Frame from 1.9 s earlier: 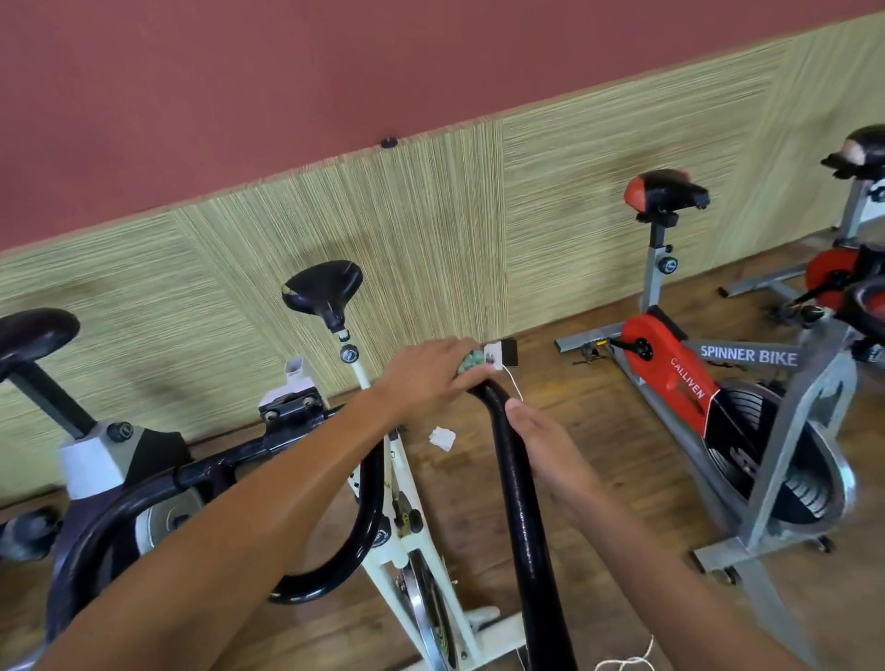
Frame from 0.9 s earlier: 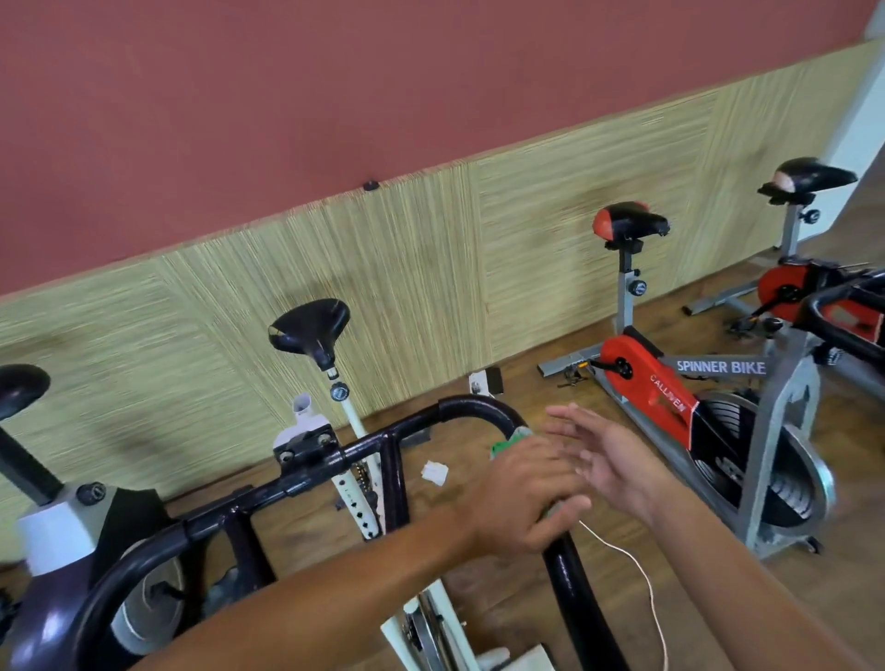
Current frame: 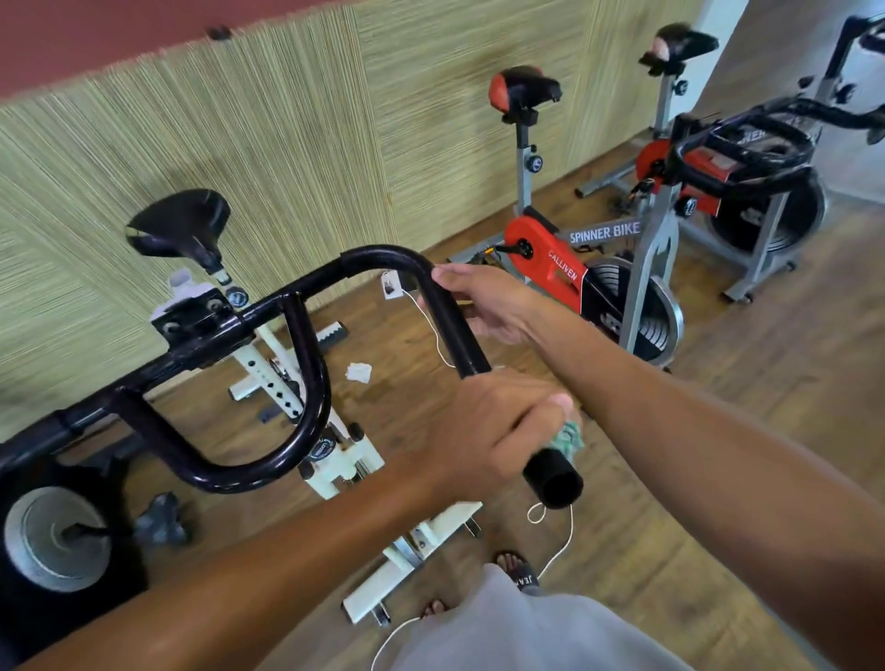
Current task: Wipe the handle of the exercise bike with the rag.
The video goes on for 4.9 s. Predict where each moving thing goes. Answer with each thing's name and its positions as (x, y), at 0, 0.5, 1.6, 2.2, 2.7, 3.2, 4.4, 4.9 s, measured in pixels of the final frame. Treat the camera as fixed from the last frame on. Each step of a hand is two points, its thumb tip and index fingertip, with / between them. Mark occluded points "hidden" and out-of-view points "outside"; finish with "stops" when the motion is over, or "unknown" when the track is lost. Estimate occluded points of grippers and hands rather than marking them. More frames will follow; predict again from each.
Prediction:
green checkered rag: (564, 436) (566, 448) (385, 260) (448, 329) (490, 431) (427, 395) (537, 535) (552, 559)
left hand: (553, 381)/(557, 422) (544, 397)/(563, 426) (326, 250)/(350, 280) (424, 268)/(460, 288) (466, 362)/(500, 387) (442, 340)/(440, 350) (536, 552)/(476, 520) (589, 533)/(478, 515)
right hand: (435, 273)/(422, 281) (438, 274)/(423, 278) (435, 270)/(418, 250) (453, 253)/(428, 253) (432, 286)/(431, 251) (460, 287)/(448, 274) (535, 530)/(512, 486) (514, 501)/(480, 497)

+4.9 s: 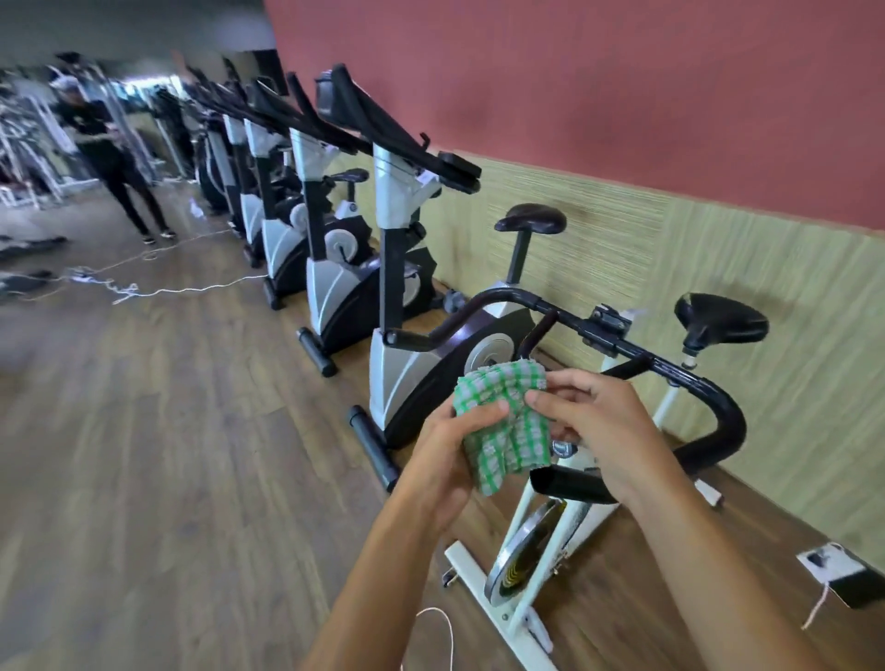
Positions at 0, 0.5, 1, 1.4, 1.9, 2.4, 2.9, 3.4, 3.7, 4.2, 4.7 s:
green checkered rag: (503, 422) (595, 428) (546, 391) (517, 394) (647, 452) (563, 469) (614, 471) (692, 444) (713, 437) (732, 409) (730, 409)
left hand: (515, 413)/(517, 389) (589, 399)/(545, 372) (499, 342)/(559, 350) (511, 365)/(526, 361) (557, 375)/(554, 399) (557, 454)/(590, 482) (542, 434)/(566, 428) (650, 406)/(652, 401) (650, 421)/(648, 444) (654, 430)/(659, 451) (678, 437)/(682, 458)
right hand: (525, 398)/(524, 382) (626, 416)/(587, 404) (524, 360)/(513, 358) (523, 361)/(533, 327) (663, 429)/(654, 394) (566, 483)/(565, 436) (632, 487)/(625, 448) (701, 454)/(688, 422) (725, 451)/(706, 420) (753, 412)/(718, 392) (740, 414)/(707, 394)

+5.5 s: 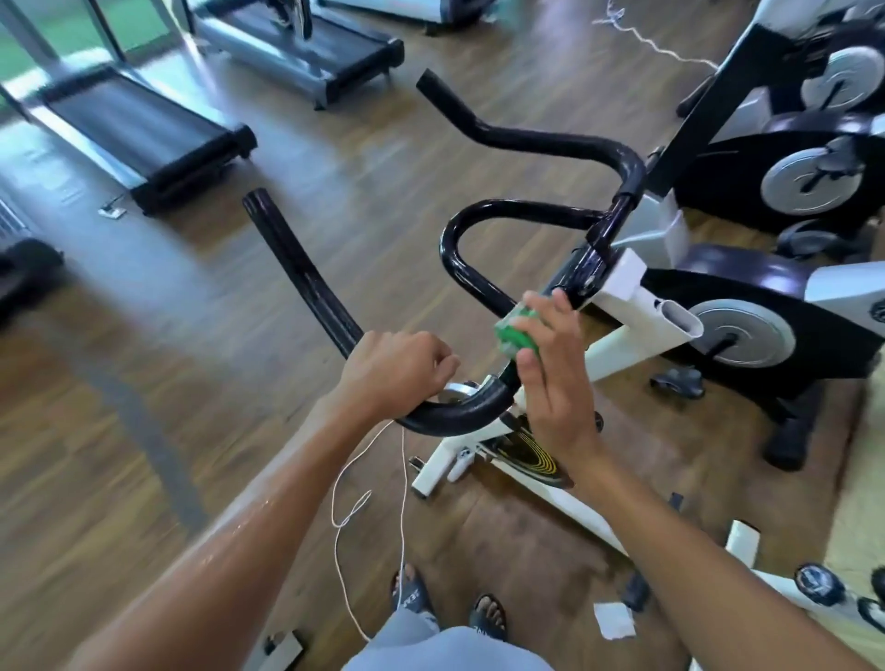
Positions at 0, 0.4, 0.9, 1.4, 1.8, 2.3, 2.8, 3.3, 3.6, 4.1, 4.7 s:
green checkered rag: (519, 331) (530, 313) (512, 337) (519, 329) (517, 318) (442, 256) (471, 224) (461, 235) (342, 428) (465, 304) (468, 257)
left hand: (456, 346)/(430, 370) (455, 348)/(434, 371) (452, 350)/(428, 370) (459, 343)/(446, 359) (505, 284)/(512, 345) (456, 250)/(466, 252) (466, 126)/(454, 141) (476, 164)/(467, 169) (454, 217)/(450, 226) (468, 264)/(483, 279) (478, 221)/(470, 235)
right hand: (529, 339)/(517, 310) (543, 319)/(528, 292) (526, 347)/(509, 316) (511, 336)/(510, 303) (500, 326)/(501, 263) (406, 266)/(460, 197) (473, 184)/(491, 181) (485, 206)/(497, 206) (357, 421)/(372, 437) (467, 303)/(491, 303) (462, 258)/(503, 258)

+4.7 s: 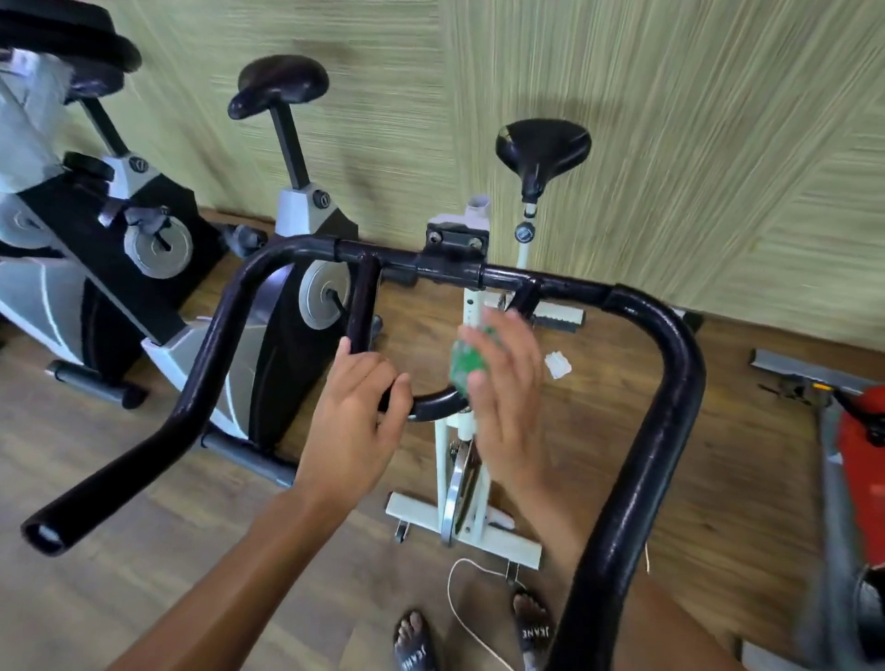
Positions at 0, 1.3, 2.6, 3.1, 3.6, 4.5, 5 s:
green checkered rag: (470, 360) (412, 410) (343, 393) (343, 349) (367, 272) (345, 283) (308, 306)
left hand: (398, 372)/(396, 399) (424, 421)/(416, 357) (310, 397)/(344, 373) (378, 399)/(404, 354) (359, 282)/(397, 264) (352, 296)/(368, 259) (319, 291)/(284, 248)
right hand: (485, 356)/(469, 316) (464, 359)/(516, 333) (365, 416)/(366, 400) (447, 418)/(444, 390) (453, 299)/(523, 300) (456, 303)/(527, 304) (333, 283)/(345, 275)

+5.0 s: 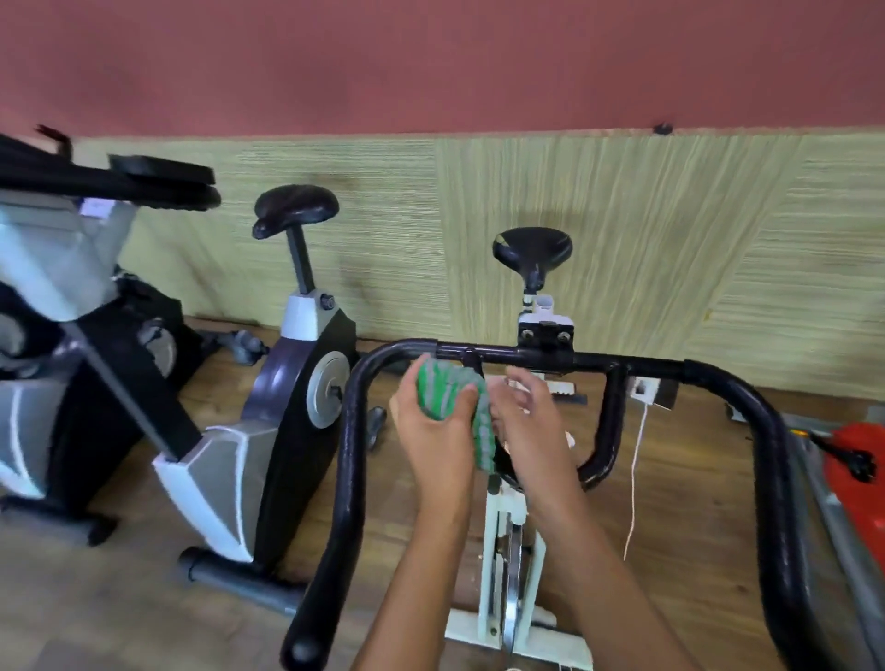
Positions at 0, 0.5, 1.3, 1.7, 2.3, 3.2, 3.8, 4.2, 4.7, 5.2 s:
green checkered rag: (456, 401) (408, 366) (421, 391) (402, 356) (338, 394) (313, 613) (354, 530) (349, 446) (294, 485) (296, 645)
left hand: (467, 387)/(429, 354) (423, 332)/(402, 324) (412, 343)/(416, 354) (365, 352)/(376, 347) (331, 373)/(353, 367) (342, 405)/(347, 385) (347, 398)/(350, 385) (298, 380)/(349, 382) (302, 484)/(317, 455) (261, 653)/(320, 556)
right hand: (486, 380)/(486, 372) (426, 338)/(415, 341) (401, 376)/(437, 345) (394, 360)/(416, 323) (344, 395)/(339, 361) (326, 605)/(281, 564) (360, 473)/(323, 469) (340, 406)/(331, 398) (304, 462)/(319, 465) (402, 532)/(389, 522)

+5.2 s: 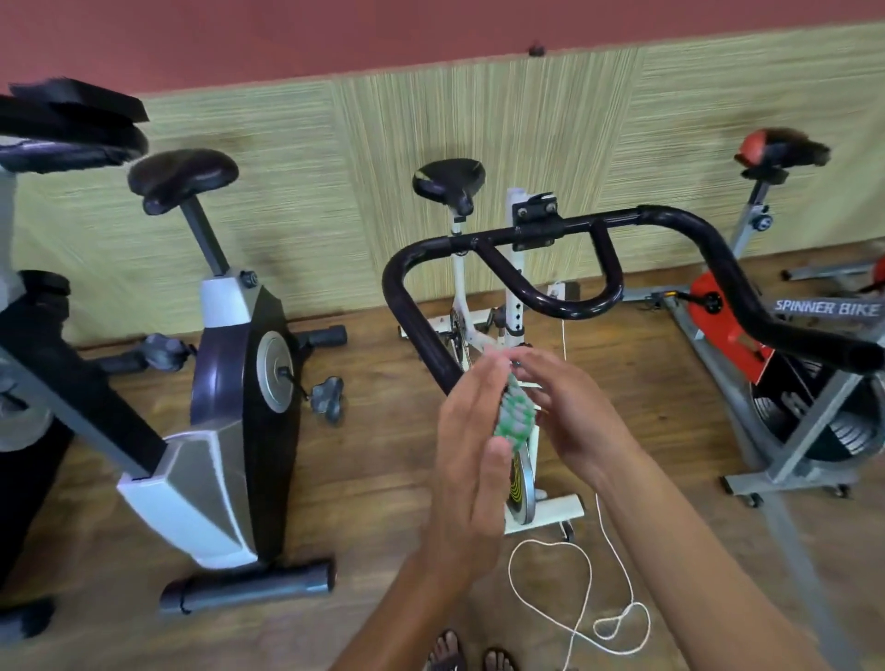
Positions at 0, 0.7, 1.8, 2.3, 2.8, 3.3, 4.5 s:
green checkered rag: (513, 411) (475, 381) (396, 281) (401, 256) (451, 241) (482, 230) (522, 185)
left hand: (497, 419)/(494, 357) (460, 384)/(487, 358) (387, 292)/(416, 278) (392, 258)/(414, 258) (436, 233)/(459, 256) (473, 220)/(500, 241) (543, 165)/(562, 183)
right hand: (516, 354)/(493, 360) (494, 309)/(482, 313) (498, 231)/(486, 283) (527, 244)/(507, 294) (539, 244)/(533, 294) (546, 246)/(528, 292) (546, 152)/(562, 169)

